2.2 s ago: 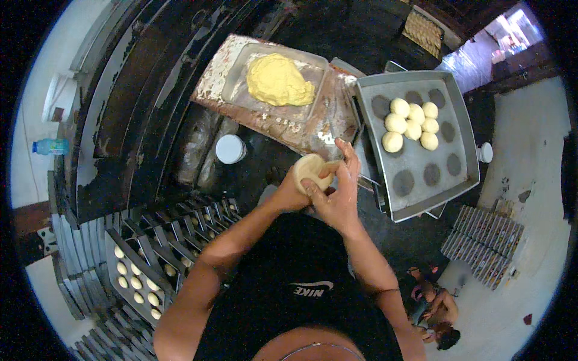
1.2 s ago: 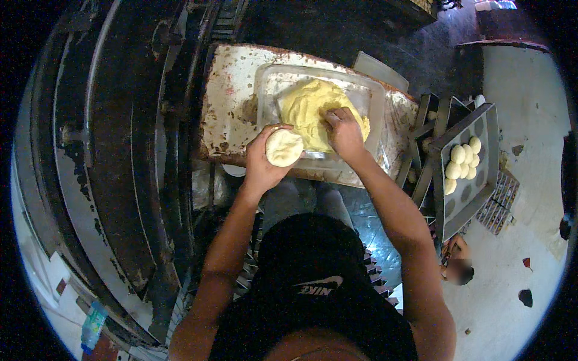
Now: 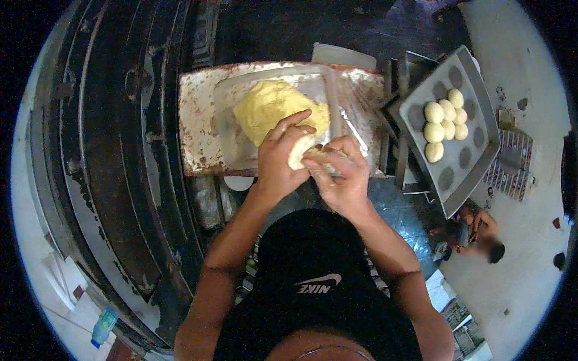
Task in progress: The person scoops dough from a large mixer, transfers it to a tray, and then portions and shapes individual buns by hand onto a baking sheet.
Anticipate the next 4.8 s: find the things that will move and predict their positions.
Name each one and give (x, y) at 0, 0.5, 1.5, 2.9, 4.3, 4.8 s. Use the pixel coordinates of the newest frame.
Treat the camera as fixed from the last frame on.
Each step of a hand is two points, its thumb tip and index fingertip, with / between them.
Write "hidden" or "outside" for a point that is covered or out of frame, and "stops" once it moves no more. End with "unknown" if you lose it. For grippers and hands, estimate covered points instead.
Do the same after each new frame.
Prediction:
pale dough ball: (302, 152) (421, 198) (382, 319) (460, 305) (450, 267) (449, 175)
left hand: (316, 152)/(312, 133) (428, 203)/(450, 168) (383, 342)/(422, 323) (453, 308)/(460, 306) (468, 264)/(472, 238) (445, 172)/(452, 153)
right hand: (306, 168)/(311, 155) (423, 204)/(432, 195) (412, 323)/(418, 295) (468, 310)/(474, 298) (461, 266)/(461, 258) (444, 176)/(451, 166)

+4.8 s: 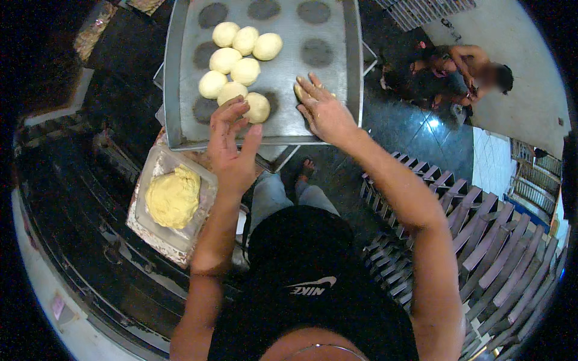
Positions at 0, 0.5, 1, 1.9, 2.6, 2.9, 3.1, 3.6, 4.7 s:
pale dough ball: (309, 94) (317, 106) stops
pale dough ball: (256, 107) (256, 107) (256, 107) (256, 107) (256, 107) (256, 107) (256, 107) (256, 107) (264, 92)
left hand: (258, 129)/(240, 106) (251, 131)/(235, 107) (233, 185)/(210, 167) (213, 272)/(201, 265) outside outside outside outside outside
right hand: (298, 106)/(300, 84) (323, 59)/(317, 48) (292, 89)/(290, 73) (208, 207)/(199, 194) (188, 249)/(179, 244) (210, 242)/(200, 234) (214, 237)/(205, 230) (225, 228)/(217, 220) (261, 85)/(274, 68)

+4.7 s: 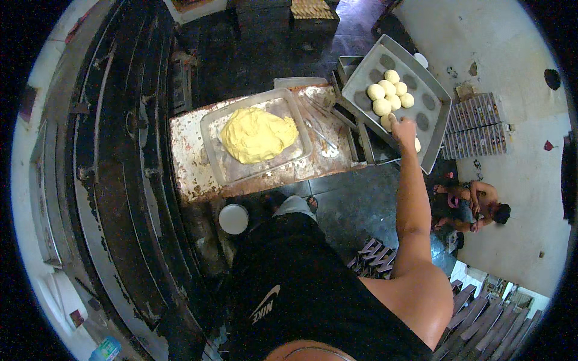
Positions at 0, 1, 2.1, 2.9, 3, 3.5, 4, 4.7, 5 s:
pale dough ball: (387, 121) (411, 115) (351, 187) (235, 156) (231, 157) (230, 149) (280, 146) (375, 141) (369, 167)
dab of yellow filling: hidden hidden hidden hidden hidden (269, 126) (285, 140) hidden hidden
left hand: (145, 346)/(151, 355) outside (334, 174)/(339, 179) (245, 155)/(232, 139) (241, 157)/(228, 141) (243, 149)/(232, 137) (288, 145)/(282, 128) (389, 146)/(396, 114) (379, 170)/(391, 135)
right hand: (389, 116)/(398, 114) (410, 113)/(420, 113) (356, 194)/(351, 184) (261, 122)/(261, 112) (264, 125)/(264, 116) (265, 120)/(265, 121) (294, 134)/(294, 136) (380, 145)/(385, 136) (372, 171)/(382, 158)

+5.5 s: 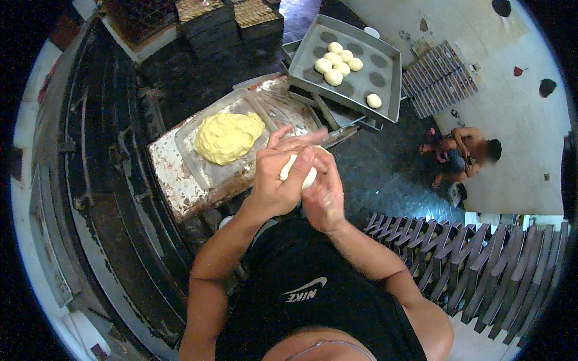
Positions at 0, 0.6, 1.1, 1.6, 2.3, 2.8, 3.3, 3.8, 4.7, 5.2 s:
pale dough ball: (300, 172) (450, 168) (474, 161) (471, 157) (442, 135) (382, 77) stops
pale dough ball: (356, 64) (356, 64) (356, 64) (356, 64) (356, 64) (356, 64) (356, 64) (359, 97) (220, 180) (210, 160)
left hand: (316, 168)/(323, 164) (423, 172)/(429, 159) (461, 172)/(466, 163) (463, 169)/(468, 155) (429, 124)/(414, 106) (365, 91)/(363, 80) (362, 90)/(361, 81) (347, 82)/(346, 85) (231, 170)/(216, 166) (220, 152)/(206, 148)
right hand: (327, 173)/(315, 149) (454, 168)/(444, 147) (473, 153)/(468, 145) (464, 149)/(458, 142) (442, 131)/(434, 127) (373, 76)/(377, 73) (367, 76)/(374, 70) (369, 87)/(365, 89) (223, 140)/(218, 132) (228, 135)/(227, 135)

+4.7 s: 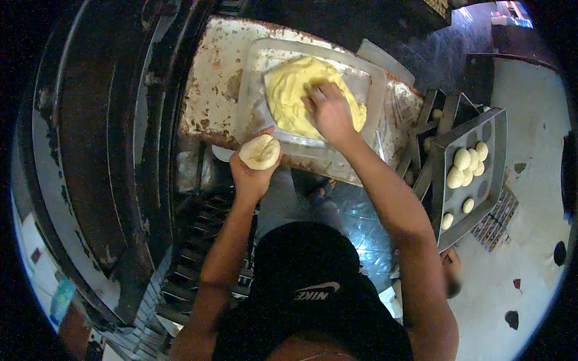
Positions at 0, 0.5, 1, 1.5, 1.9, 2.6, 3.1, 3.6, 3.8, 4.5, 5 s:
pale dough ball: (260, 152) (270, 121) (324, 150) (421, 225) (439, 262) (379, 333) (427, 330) (444, 305) (450, 273) (475, 221) (485, 187)
pale dough ball: (480, 151) (480, 151) (480, 151) (480, 151) (480, 151) (480, 151) (480, 151) (480, 151) (480, 151) (480, 151) (500, 169)
dab of yellow filling: hidden (321, 117) (329, 150) hidden hidden hidden hidden hidden hidden hidden hidden
left hand: (283, 155)/(270, 133) (291, 129)/(278, 105) (335, 154)/(335, 133) (428, 230)/(448, 207) (442, 269)/(468, 256) outside/(406, 347) (416, 335)/(431, 334) (448, 322)/(469, 288) (470, 279)/(477, 253) (452, 208)/(460, 199) (494, 185)/(493, 174)
right hand: (305, 101)/(307, 86) (319, 116)/(317, 110) (346, 141)/(341, 141) (435, 229)/(443, 222) (442, 270)/(453, 270) (387, 347)/(394, 315) (436, 343)/(442, 336) (455, 305)/(454, 305) (462, 273)/(462, 269) (475, 176)/(488, 168) (494, 173)/(505, 171)

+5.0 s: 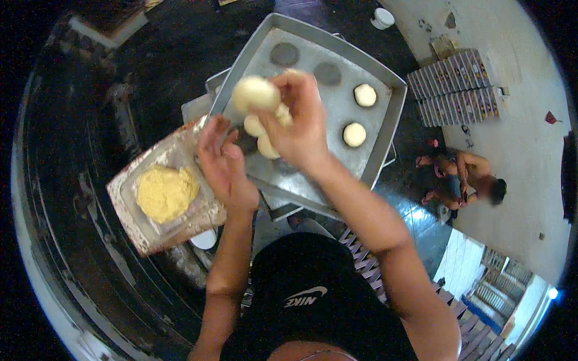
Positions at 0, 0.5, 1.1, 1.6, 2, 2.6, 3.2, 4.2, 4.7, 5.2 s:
pale dough ball: (256, 96) (237, 249) (149, 243) (144, 222) (169, 222) (208, 260) (219, 340) (398, 309) (388, 232) (288, 51)
dab of yellow filling: hidden hidden hidden (147, 204) (170, 220) hidden hidden hidden hidden hidden
left hand: (233, 136)/(231, 124) (265, 258)/(247, 238) (155, 239)/(144, 234) (150, 221)/(142, 214) (177, 219)/(161, 211) (227, 251)/(206, 227) (228, 336)/(226, 331) (387, 313)/(395, 312) (382, 228)/(390, 174) (247, 145)/(239, 123)
right hand: (255, 110)/(275, 83) (238, 264)/(243, 258) (152, 203)/(147, 195) (144, 207)/(148, 203) (171, 210)/(174, 207) (216, 259)/(208, 253) (231, 348)/(234, 346) (420, 300)/(408, 291) (412, 212)/(393, 213) (278, 53)/(278, 46)

